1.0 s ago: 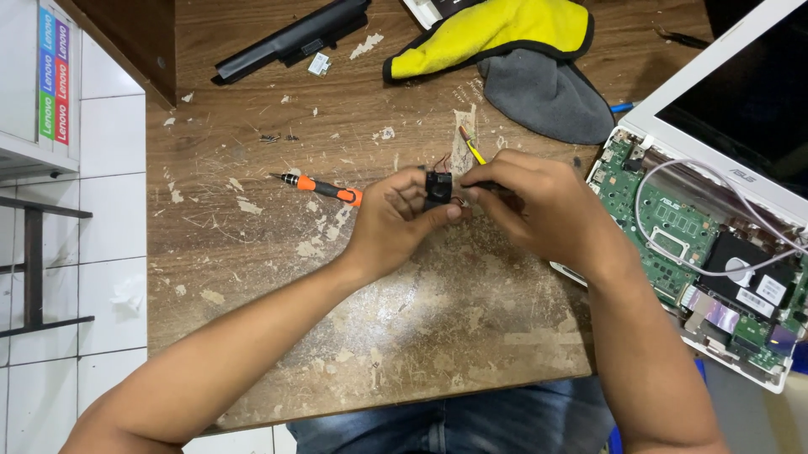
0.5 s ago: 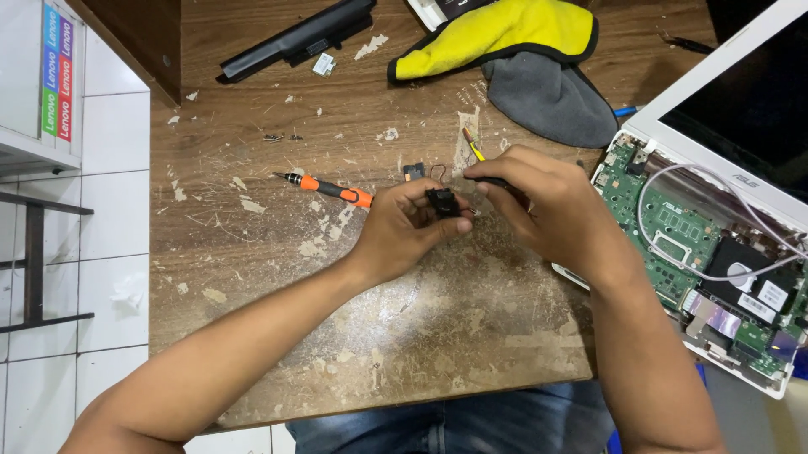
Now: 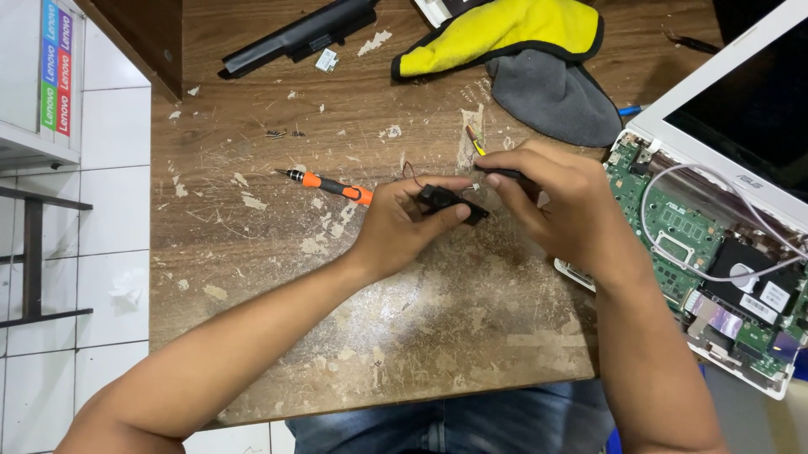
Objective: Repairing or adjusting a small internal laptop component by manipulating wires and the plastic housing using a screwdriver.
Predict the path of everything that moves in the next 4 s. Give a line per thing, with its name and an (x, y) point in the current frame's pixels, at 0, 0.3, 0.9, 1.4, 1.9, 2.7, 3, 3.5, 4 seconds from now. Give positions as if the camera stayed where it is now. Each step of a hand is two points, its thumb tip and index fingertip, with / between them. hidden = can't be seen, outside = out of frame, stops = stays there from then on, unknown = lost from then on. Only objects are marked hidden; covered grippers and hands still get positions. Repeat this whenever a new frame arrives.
small black laptop speaker with wires: (451, 204) (446, 201) (445, 199) (443, 199) (441, 197) (442, 198) (437, 200) stops
slim black hand tool: (502, 174) (504, 178) (505, 173) (492, 186) (496, 170) (494, 169) (488, 187) (488, 188) (494, 175)
left hand: (470, 210)/(469, 182) (464, 208)/(465, 180) (462, 206)/(463, 181) (465, 205)/(465, 179) (464, 203)/(466, 178) (464, 203)/(465, 182) (461, 195)/(464, 181) (458, 187)/(458, 182) (452, 187)/(450, 190)
right hand: (487, 173)/(474, 165) (489, 178)/(479, 173) (486, 172)/(478, 169) (470, 184)/(464, 182) (478, 169)/(471, 166) (476, 168)/(470, 165) (463, 180)/(457, 180) (462, 187)/(456, 183) (469, 182)/(468, 175)

